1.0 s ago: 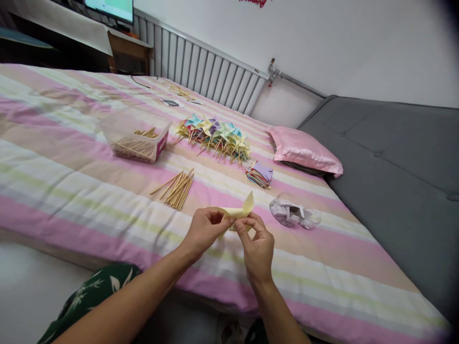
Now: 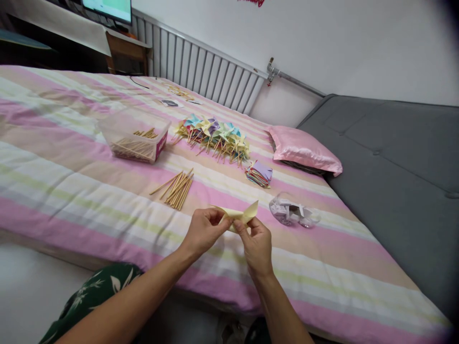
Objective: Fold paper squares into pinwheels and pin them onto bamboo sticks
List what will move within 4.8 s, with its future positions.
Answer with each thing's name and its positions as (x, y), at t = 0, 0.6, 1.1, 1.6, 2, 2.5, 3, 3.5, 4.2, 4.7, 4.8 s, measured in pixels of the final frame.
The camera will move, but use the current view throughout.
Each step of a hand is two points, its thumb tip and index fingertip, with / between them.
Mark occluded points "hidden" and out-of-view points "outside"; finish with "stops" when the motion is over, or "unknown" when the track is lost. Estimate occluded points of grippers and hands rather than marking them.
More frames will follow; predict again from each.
bamboo stick: hidden hidden hidden hidden hidden hidden hidden hidden (191, 179) (227, 199) (230, 204)
left hand: (237, 219)/(229, 227) (236, 219)/(228, 229) (239, 221)/(236, 225) (236, 220)/(230, 227) (235, 227)/(228, 232) (235, 227)/(229, 232) (196, 189)/(194, 188) (185, 186)/(182, 185) (185, 185)/(184, 187) (218, 206)/(214, 211) (221, 208)/(217, 213)
right hand: (236, 220)/(234, 215) (237, 219)/(234, 213) (237, 219)/(234, 215) (238, 219)/(233, 216) (235, 225)/(231, 221) (232, 228)/(230, 222) (239, 221)/(236, 219) (238, 223)/(233, 220) (239, 223)/(235, 219) (243, 223)/(240, 220) (245, 223)/(242, 221)

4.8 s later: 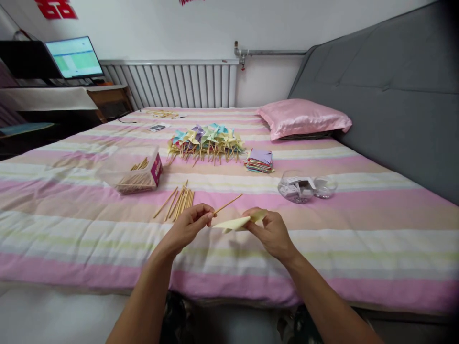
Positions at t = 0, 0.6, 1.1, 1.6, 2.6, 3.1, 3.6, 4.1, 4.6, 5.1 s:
bamboo stick: (225, 206) (231, 215) (230, 218) (231, 219) (231, 220) (231, 222) (232, 214) (229, 207) (235, 214) (236, 215)
left hand: (215, 214)/(216, 219) (218, 222)/(218, 227) (217, 224)/(217, 229) (217, 224)/(216, 231) (217, 225)/(216, 232) (217, 227)/(216, 235) (218, 222)/(218, 226) (216, 218)/(216, 218) (218, 225)/(220, 222) (220, 223)/(218, 226)
right hand: (242, 221)/(241, 219) (250, 217)/(242, 221) (249, 217)/(242, 220) (248, 217)/(242, 220) (247, 218)/(242, 221) (249, 215)/(243, 221) (253, 215)/(246, 220) (252, 217)/(248, 219) (249, 220)/(246, 220) (246, 219)/(249, 218)

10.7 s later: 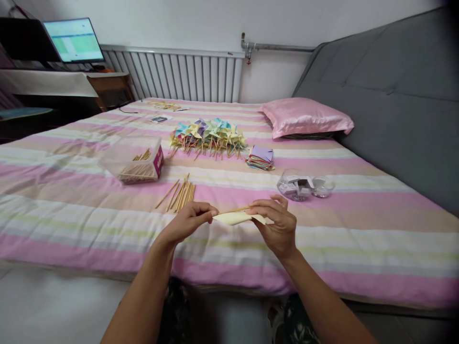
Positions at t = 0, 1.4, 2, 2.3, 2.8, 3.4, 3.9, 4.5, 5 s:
yellow paper pinwheel: (239, 217) (240, 218) (241, 217) (246, 210) (243, 190) (259, 189) (262, 193) (254, 183) (252, 179)
bamboo stick: (234, 211) (232, 212) (233, 213) (225, 213) (228, 202) (250, 209) (253, 213) (247, 205) (244, 202)
left hand: (218, 213)/(216, 223) (218, 213)/(211, 228) (220, 216)/(213, 230) (223, 216)/(221, 225) (225, 210)/(229, 211) (253, 221)/(250, 222) (256, 226)/(253, 226) (249, 221)/(249, 224) (247, 218)/(247, 221)
right hand: (250, 214)/(248, 213) (252, 211)/(248, 214) (253, 211)/(254, 212) (251, 207)/(256, 204) (269, 196)/(280, 178) (260, 194)/(259, 192) (263, 194)/(261, 193) (265, 190)/(263, 187) (265, 193)/(263, 200)

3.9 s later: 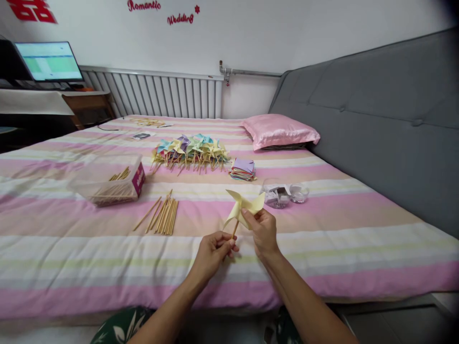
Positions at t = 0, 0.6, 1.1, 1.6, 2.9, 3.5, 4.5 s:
yellow paper pinwheel: (242, 206) (235, 197) (232, 194) (230, 193) (241, 199) (245, 199) (254, 206)
bamboo stick: (236, 227) (230, 220) (227, 217) (225, 217) (233, 212) (237, 215) (238, 218)
left hand: (238, 241)/(237, 242) (232, 237)/(233, 239) (229, 233)/(231, 236) (228, 233)/(229, 235) (225, 236)/(225, 233) (224, 235)/(226, 234) (219, 233)/(222, 232)
right hand: (243, 208)/(242, 207) (244, 204)/(243, 201) (245, 206)/(244, 213) (251, 203)/(251, 208) (253, 203)/(258, 195) (253, 203)/(251, 204) (258, 199)/(255, 203)

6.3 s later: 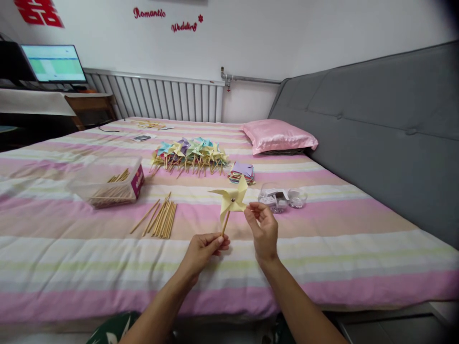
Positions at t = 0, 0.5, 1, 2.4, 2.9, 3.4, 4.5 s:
yellow paper pinwheel: (234, 200) (244, 208) (244, 208) (244, 215) (245, 215) (245, 212) (232, 201)
bamboo stick: (227, 221) (235, 229) (236, 230) (234, 239) (235, 238) (235, 235) (225, 224)
left hand: (227, 237)/(230, 239) (234, 244)/(237, 250) (235, 246)/(237, 253) (233, 254)/(235, 261) (233, 252)/(236, 260) (230, 253)/(232, 261) (224, 241)/(228, 244)
right hand: (247, 211)/(250, 205) (250, 208)/(248, 205) (246, 210)/(245, 207) (242, 217)/(246, 211) (242, 215)/(245, 210) (243, 212)/(246, 210) (244, 209)/(245, 219)

